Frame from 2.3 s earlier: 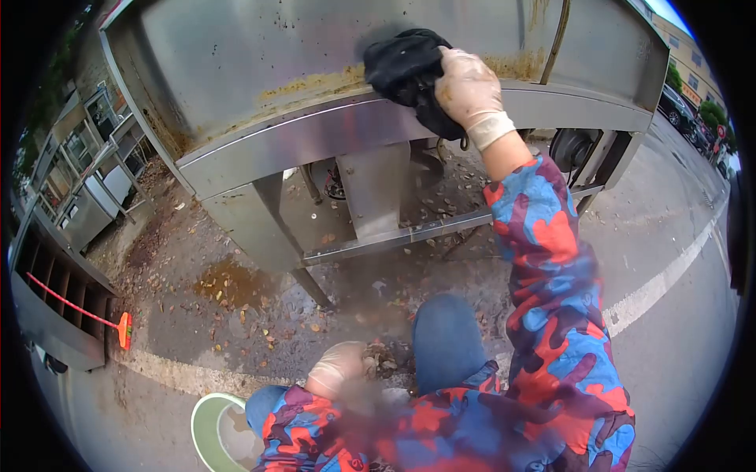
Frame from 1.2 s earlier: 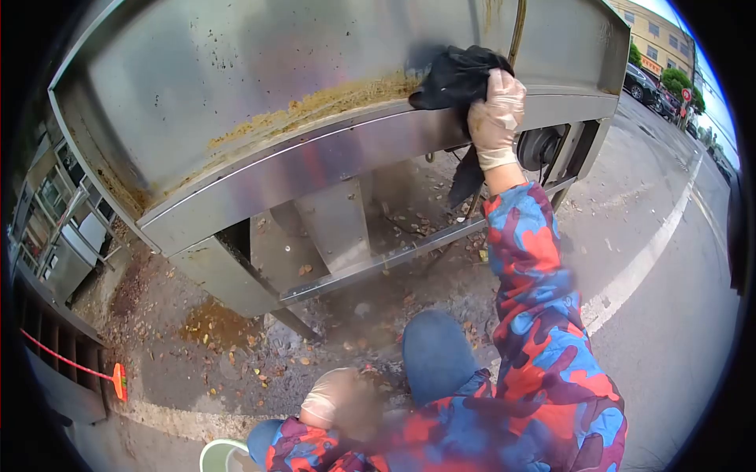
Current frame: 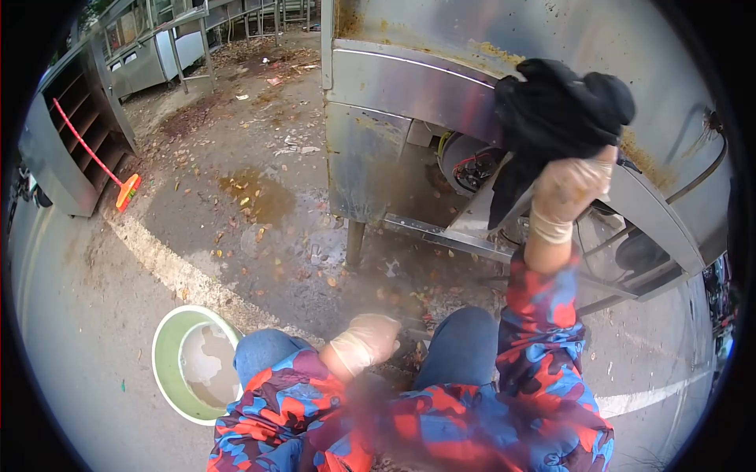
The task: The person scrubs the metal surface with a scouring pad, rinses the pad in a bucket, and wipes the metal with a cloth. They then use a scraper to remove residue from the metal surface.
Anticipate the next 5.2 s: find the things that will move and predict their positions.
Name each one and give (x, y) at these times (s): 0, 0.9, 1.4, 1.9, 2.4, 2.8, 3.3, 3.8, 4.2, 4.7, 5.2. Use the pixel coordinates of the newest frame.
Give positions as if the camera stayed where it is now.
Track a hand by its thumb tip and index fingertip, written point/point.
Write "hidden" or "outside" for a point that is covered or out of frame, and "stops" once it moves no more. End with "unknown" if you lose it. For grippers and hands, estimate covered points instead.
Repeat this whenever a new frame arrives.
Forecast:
black cloth: (558, 112) (651, 317) (618, 370) (506, 343) (547, 183) (505, 198) (544, 195) (509, 216) (515, 187) (485, 239) (504, 220)
left hand: (397, 343)/(390, 333) (451, 348)/(452, 322) (561, 414)/(562, 372) (495, 366)/(506, 326) (529, 207)/(557, 182) (496, 214)/(515, 193) (540, 204)/(552, 178) (498, 228)/(510, 205) (512, 195)/(518, 176) (477, 247)/(475, 241) (503, 208)/(499, 193)
right hand: (582, 138)/(590, 107) (652, 329)/(652, 302) (615, 383)/(607, 358) (502, 332)/(510, 302) (568, 290)/(564, 272) (544, 301)/(543, 288) (553, 297)/(553, 285) (537, 294)/(534, 283) (540, 293)/(536, 282) (533, 292)/(528, 282) (540, 293)/(536, 283)

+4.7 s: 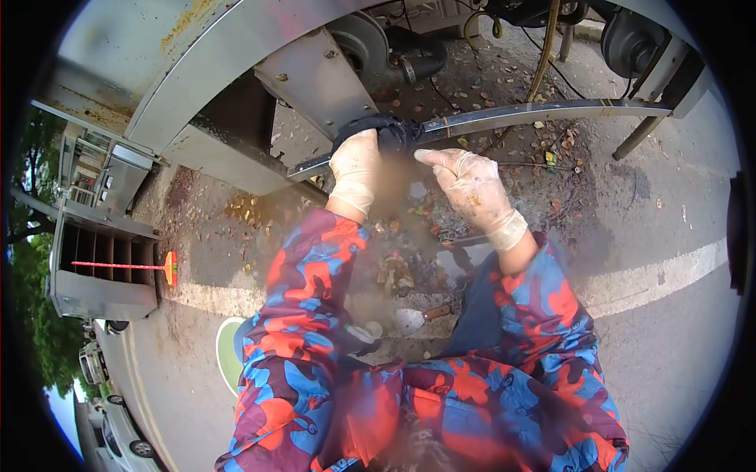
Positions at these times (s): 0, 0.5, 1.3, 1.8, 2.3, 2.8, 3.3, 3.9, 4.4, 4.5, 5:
black cloth: (380, 132) (323, 116) (359, 139) (346, 96) (393, 143) (414, 138) (349, 70) (379, 94) (197, 69) (195, 67) outside
left hand: (372, 147)/(371, 142) (303, 109)/(290, 100) (389, 158)/(382, 154) (344, 119)/(341, 97) (372, 157)/(377, 147) (408, 176)/(396, 138) (331, 255)/(334, 230) (305, 271)/(311, 253) (296, 294)/(298, 269) (299, 292)/(303, 269) (316, 286)/(320, 264)
right hand: (441, 166)/(425, 157) (455, 162)/(441, 153) (429, 158)/(417, 152) (458, 134)/(447, 123) (464, 135)/(453, 130) (411, 147)/(416, 115) (348, 100)/(365, 59) (397, 94)/(392, 40) (167, 106)/(161, 94) (157, 113)/(154, 102) (203, 10)/outside

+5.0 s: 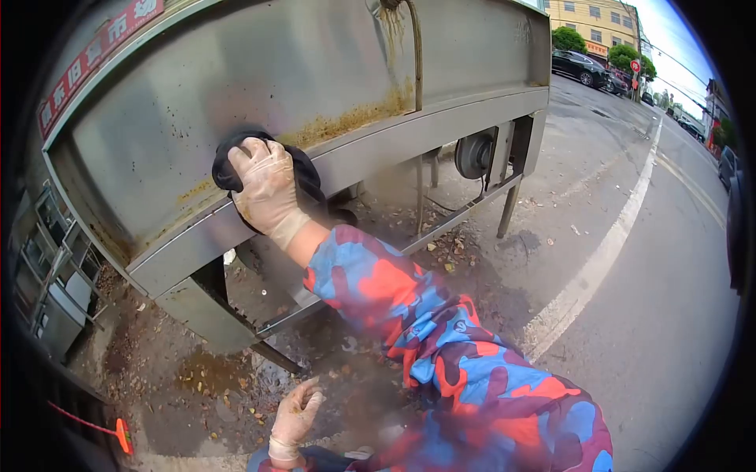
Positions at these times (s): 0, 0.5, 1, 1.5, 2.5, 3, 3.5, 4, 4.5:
black cloth: (266, 168) (231, 353) (249, 412) (248, 426) (244, 417) (241, 414) (246, 409) stops
metal scraper with wooden handle: (396, 433) (396, 433) (396, 433) (396, 433) (359, 397) (325, 357) (348, 110) (319, 119) (341, 104)
left hand: (319, 397)/(315, 382) (250, 392)/(264, 356) (243, 412)/(235, 395) (224, 425)/(222, 412) (227, 415)/(225, 403) (231, 412)/(224, 401) (235, 406)/(230, 398) (238, 404)/(231, 396) (241, 403)/(233, 393)
right hand: (238, 188)/(234, 153) (252, 375)/(222, 350) (268, 407)/(255, 396) (383, 419)/(381, 414) (400, 420)/(399, 417) (362, 357)/(336, 338) (403, 134)/(387, 102) (363, 122)/(352, 101) (373, 111)/(365, 90)

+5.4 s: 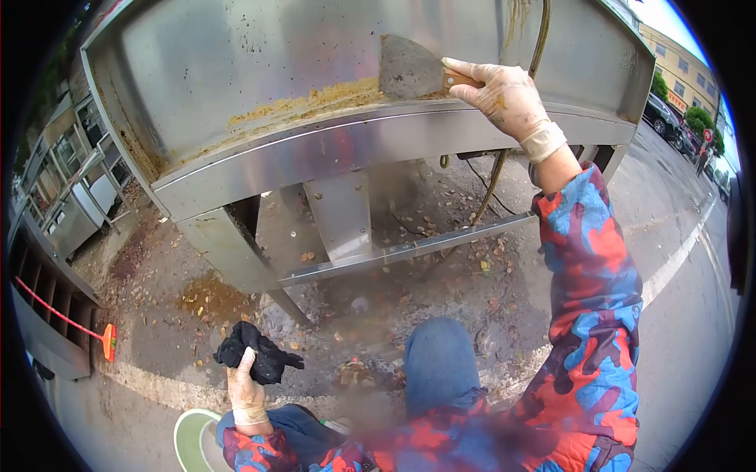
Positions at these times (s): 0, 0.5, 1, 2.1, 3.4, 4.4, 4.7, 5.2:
metal scraper with wooden handle: (419, 71) (428, 67) (392, 69) (370, 77) (370, 70) (310, 84) (366, 69) (339, 67)
right hand: (461, 87)/(457, 64) (459, 86)/(454, 62) (442, 80)/(437, 56) (419, 89)/(413, 65) (415, 82)/(408, 59) (365, 92)/(358, 67) (410, 79)/(401, 55) (395, 74)/(387, 50)

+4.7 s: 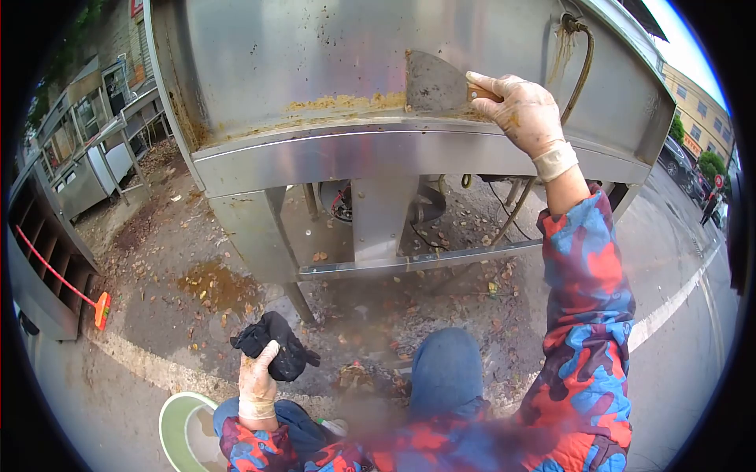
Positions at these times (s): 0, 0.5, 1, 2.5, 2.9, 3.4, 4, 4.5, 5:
metal scraper with wooden handle: (443, 85) (419, 78) (419, 75) (416, 72) (410, 71) (373, 78) (393, 73) (368, 72) (388, 72)
right hand: (473, 102)/(467, 77) (462, 94)/(457, 71) (460, 93)/(453, 71) (449, 88)/(442, 64) (442, 88)/(434, 64) (415, 93)/(408, 69) (426, 89)/(420, 67) (410, 82)/(404, 61) (420, 88)/(414, 66)

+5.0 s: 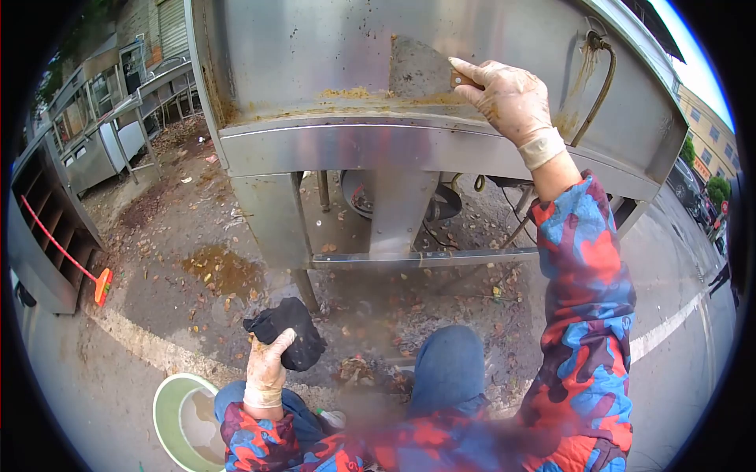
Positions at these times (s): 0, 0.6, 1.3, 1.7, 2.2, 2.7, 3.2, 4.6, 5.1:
metal scraper with wooden handle: (426, 70) (393, 68) (376, 69) (367, 68) (372, 69) (407, 71) (418, 83) (340, 83) (333, 83)
right hand: (456, 88)/(451, 67) (432, 86)/(427, 63) (418, 86)/(415, 65) (407, 83)/(402, 60) (408, 84)/(405, 64) (437, 89)/(432, 68) (450, 96)/(444, 74) (382, 96)/(378, 77) (365, 92)/(359, 73)

